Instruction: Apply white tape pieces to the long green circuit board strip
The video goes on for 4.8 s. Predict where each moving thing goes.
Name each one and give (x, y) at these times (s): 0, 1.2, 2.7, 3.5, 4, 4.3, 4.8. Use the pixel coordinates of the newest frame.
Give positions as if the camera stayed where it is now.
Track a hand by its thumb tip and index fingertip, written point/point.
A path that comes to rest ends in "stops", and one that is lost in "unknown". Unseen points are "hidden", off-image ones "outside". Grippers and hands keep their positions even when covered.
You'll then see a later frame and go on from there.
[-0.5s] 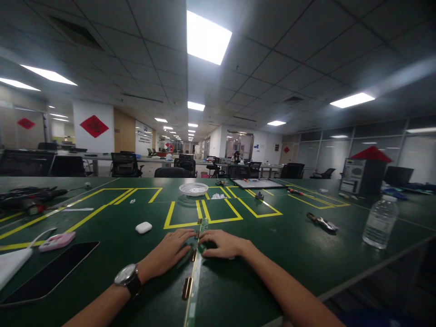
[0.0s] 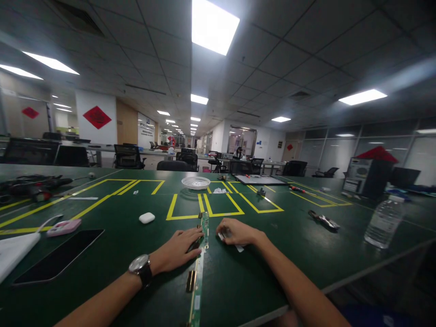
long green circuit board strip: (201, 254) (198, 263) (206, 234) (225, 214) stops
white tape-like ribbon with blue end: (236, 245) (225, 250) (239, 235) (243, 233) (243, 232) (243, 234) (241, 241)
left hand: (202, 250)/(206, 236) (203, 249)/(209, 234) (189, 230)/(194, 216) (190, 242)/(197, 229) (191, 240)/(198, 230) stops
right hand: (227, 241)/(218, 234) (213, 237)/(212, 236) (228, 220)/(224, 221) (239, 223)/(241, 214) (240, 218)/(242, 217) (238, 226)/(237, 226) (230, 218)/(232, 215)

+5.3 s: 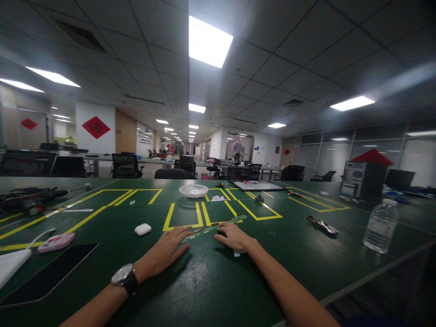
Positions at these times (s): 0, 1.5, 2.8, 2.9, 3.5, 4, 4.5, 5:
long green circuit board strip: (210, 230) (196, 266) (197, 273) (197, 273) (194, 271) (195, 252) (215, 228) (216, 228)
white tape-like ribbon with blue end: (238, 253) (239, 249) (222, 260) (222, 259) (223, 257) (230, 248) (241, 242) (241, 243)
left hand: (188, 246)/(195, 235) (199, 263)/(205, 249) (201, 261)/(203, 244) (201, 261)/(203, 244) (199, 262)/(205, 243) (188, 239)/(192, 232) (190, 249)/(194, 241) (190, 251)/(194, 243)
right hand: (215, 237)/(216, 233) (233, 246)/(224, 238) (208, 246)/(208, 243) (207, 246)/(207, 243) (207, 247)/(207, 246) (217, 231)/(213, 234) (235, 227)/(235, 223) (236, 230)/(235, 222)

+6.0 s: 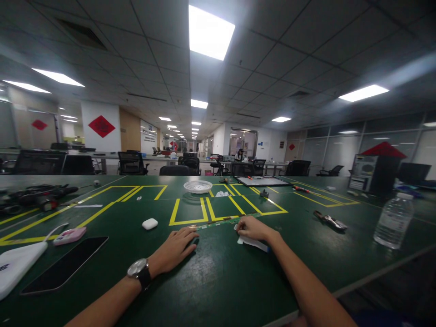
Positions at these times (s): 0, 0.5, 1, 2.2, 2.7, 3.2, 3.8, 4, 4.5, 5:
long green circuit board strip: (221, 223) (220, 223) (213, 231) (209, 262) (209, 263) (207, 264) (206, 263) (208, 260) (224, 220) (229, 216)
white tape-like ribbon with blue end: (251, 242) (247, 249) (247, 249) (244, 250) (237, 255) (236, 252) (235, 252) (235, 252) (247, 236) (247, 232)
left hand: (196, 246)/(200, 238) (196, 245)/(200, 237) (196, 239)/(201, 231) (208, 256)/(211, 249) (209, 253)/(216, 240) (209, 253)/(217, 240) (208, 253)/(216, 241) (208, 250)/(214, 238) (199, 237)/(204, 230) (200, 241)/(204, 234)
right hand: (240, 233)/(237, 233) (230, 225)/(228, 226) (220, 232)/(219, 228) (231, 244)/(225, 239) (222, 241)/(222, 237) (221, 241)/(223, 240) (221, 241)/(222, 239) (219, 239)/(216, 237) (242, 220)/(241, 222) (245, 223)/(248, 217)

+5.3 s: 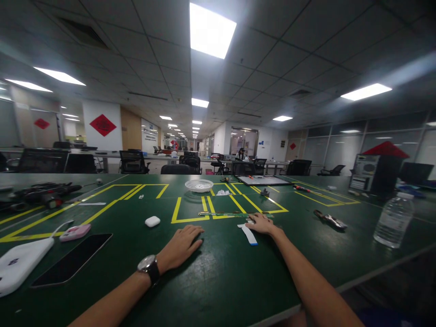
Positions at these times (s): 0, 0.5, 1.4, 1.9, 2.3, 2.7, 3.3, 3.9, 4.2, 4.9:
long green circuit board strip: (229, 215) (231, 214) (230, 215) (211, 232) (210, 233) (206, 260) stops
white tape-like ribbon with blue end: (249, 233) (247, 234) (244, 248) (244, 248) (244, 248) (244, 248) (238, 247) (234, 255) stops
left hand: (202, 240)/(206, 232) (202, 241)/(206, 233) (202, 243)/(207, 235) (202, 240)/(207, 232) (206, 242)/(210, 242) (208, 250)/(214, 239) stops
right hand: (246, 224)/(249, 215) (245, 224)/(246, 224) (235, 220)/(238, 217) (220, 243)/(215, 238) (219, 234)/(218, 224) (226, 240)/(217, 230) (230, 239)/(226, 234) (220, 242)/(220, 238) (219, 242)/(219, 238) (218, 242)/(220, 241)

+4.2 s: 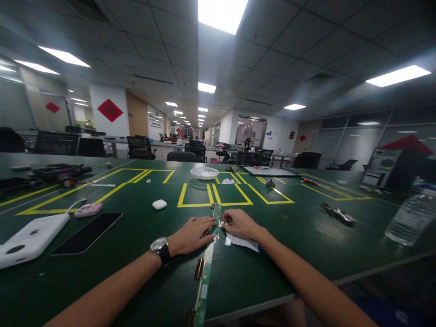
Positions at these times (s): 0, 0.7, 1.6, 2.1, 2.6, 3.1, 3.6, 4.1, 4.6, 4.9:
long green circuit board strip: (211, 247) (209, 246) (228, 202) (228, 203) (230, 203) (230, 203) (208, 235) (211, 249) stops
white tape-like ribbon with blue end: (239, 241) (238, 239) (247, 220) (248, 223) (250, 225) (256, 230) (256, 230) (249, 231) (242, 239) (241, 238)
left hand: (215, 236)/(219, 224) (215, 237)/(221, 225) (206, 225)/(211, 217) (207, 226)/(211, 219) (207, 224)/(211, 219) (207, 226)/(212, 219) (206, 220)/(212, 214) (217, 237)/(223, 229) stops
right hand: (224, 227)/(224, 224) (223, 228)/(225, 227) (245, 210)/(249, 205) (243, 214)/(249, 205) (246, 216)/(244, 215) (243, 210)/(240, 211) (227, 220)/(220, 219) (240, 224)/(234, 223) (226, 225)/(225, 223) (225, 225)/(225, 224)

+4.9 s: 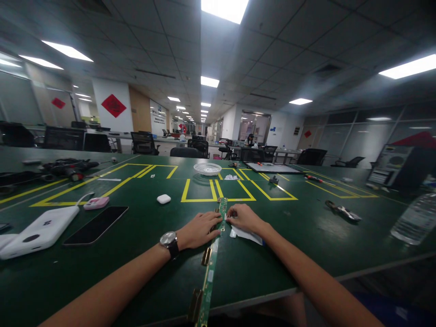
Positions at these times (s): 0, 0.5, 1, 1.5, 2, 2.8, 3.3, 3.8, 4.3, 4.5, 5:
long green circuit board strip: (216, 243) (214, 243) (214, 239) (214, 218) (231, 202) (229, 202) (229, 202) (229, 201) (215, 238) (215, 242) (215, 243)
white tape-like ribbon with blue end: (243, 233) (244, 232) (242, 231) (247, 223) (252, 218) (252, 216) (249, 227) (246, 228) (249, 230) stops
left hand: (222, 231)/(226, 221) (220, 232)/(227, 220) (220, 232)/(227, 221) (207, 211)/(212, 206) (209, 221)/(214, 215) (210, 222)/(214, 216) (209, 222)/(212, 216) (210, 220)/(214, 213) (211, 223)/(216, 213) (215, 229)/(220, 217) (217, 229)/(218, 217)
right hand: (227, 220)/(228, 219) (228, 221)/(228, 220) (228, 221)/(228, 220) (237, 208)/(232, 207) (248, 206)/(249, 201) (250, 202)/(250, 198) (241, 219)/(239, 221) (236, 206)/(238, 202) (225, 230)/(216, 223) (236, 228)/(227, 219) (236, 225)/(229, 218)

